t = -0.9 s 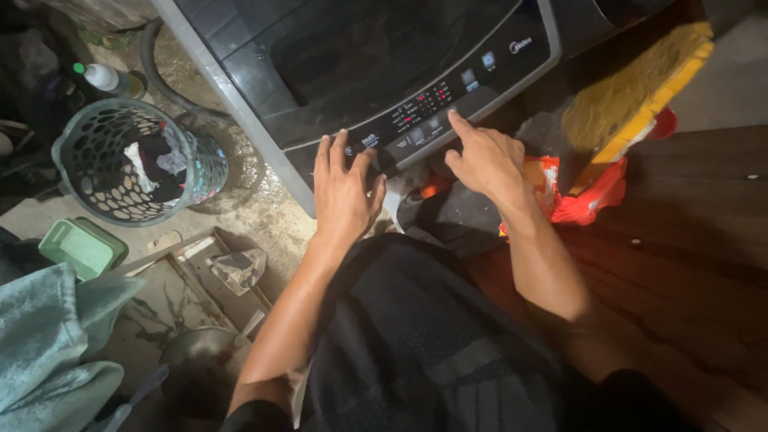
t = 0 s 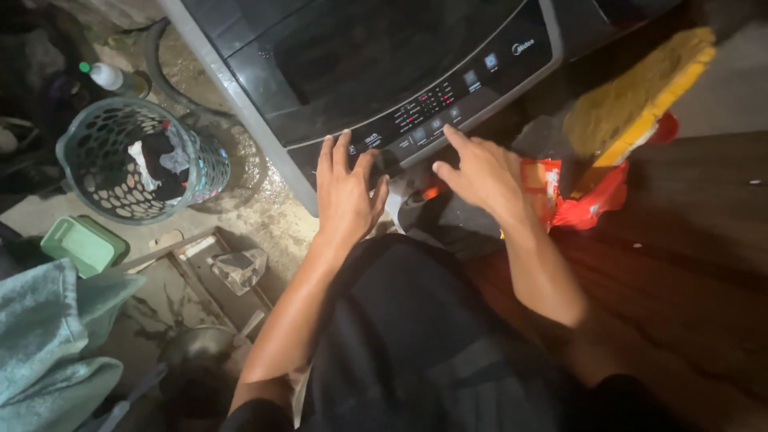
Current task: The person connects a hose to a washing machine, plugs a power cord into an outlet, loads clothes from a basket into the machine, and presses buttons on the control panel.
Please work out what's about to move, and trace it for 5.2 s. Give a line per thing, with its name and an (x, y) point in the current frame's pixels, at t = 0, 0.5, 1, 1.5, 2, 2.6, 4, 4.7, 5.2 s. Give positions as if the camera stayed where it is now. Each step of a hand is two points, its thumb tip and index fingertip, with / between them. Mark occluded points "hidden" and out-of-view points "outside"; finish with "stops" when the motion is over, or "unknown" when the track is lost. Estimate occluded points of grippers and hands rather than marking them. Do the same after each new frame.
left hand: (385, 181)/(376, 152) (380, 183)/(369, 155) (380, 183)/(369, 155) (383, 184)/(373, 156) (384, 183)/(374, 153) (379, 178)/(366, 148) (376, 198)/(362, 171) (360, 197)/(348, 169) (321, 187)/(309, 162)
right hand: (439, 168)/(451, 126) (423, 193)/(433, 150) (421, 192)/(431, 150) (424, 193)/(434, 150) (459, 138)/(480, 90) (459, 127)/(475, 71) (391, 219)/(390, 171) (382, 223)/(380, 178) (340, 213)/(335, 165)

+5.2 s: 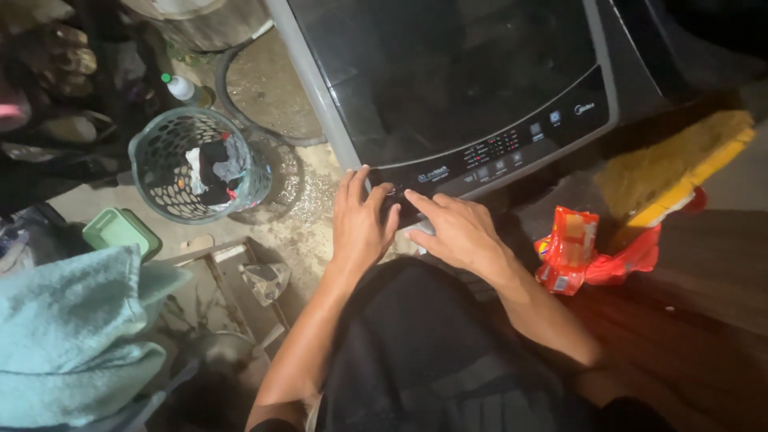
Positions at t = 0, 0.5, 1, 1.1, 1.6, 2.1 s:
left hand: (396, 208)/(389, 184) (383, 191)/(382, 181) (385, 198)/(369, 203) (383, 201)/(373, 203) (462, 277)/(474, 256) (491, 383)/(499, 381)
right hand: (411, 234)/(412, 191) (393, 221)/(401, 177) (434, 188)/(449, 212) (433, 203)/(455, 190) (484, 278)/(530, 245) (477, 392)/(514, 376)

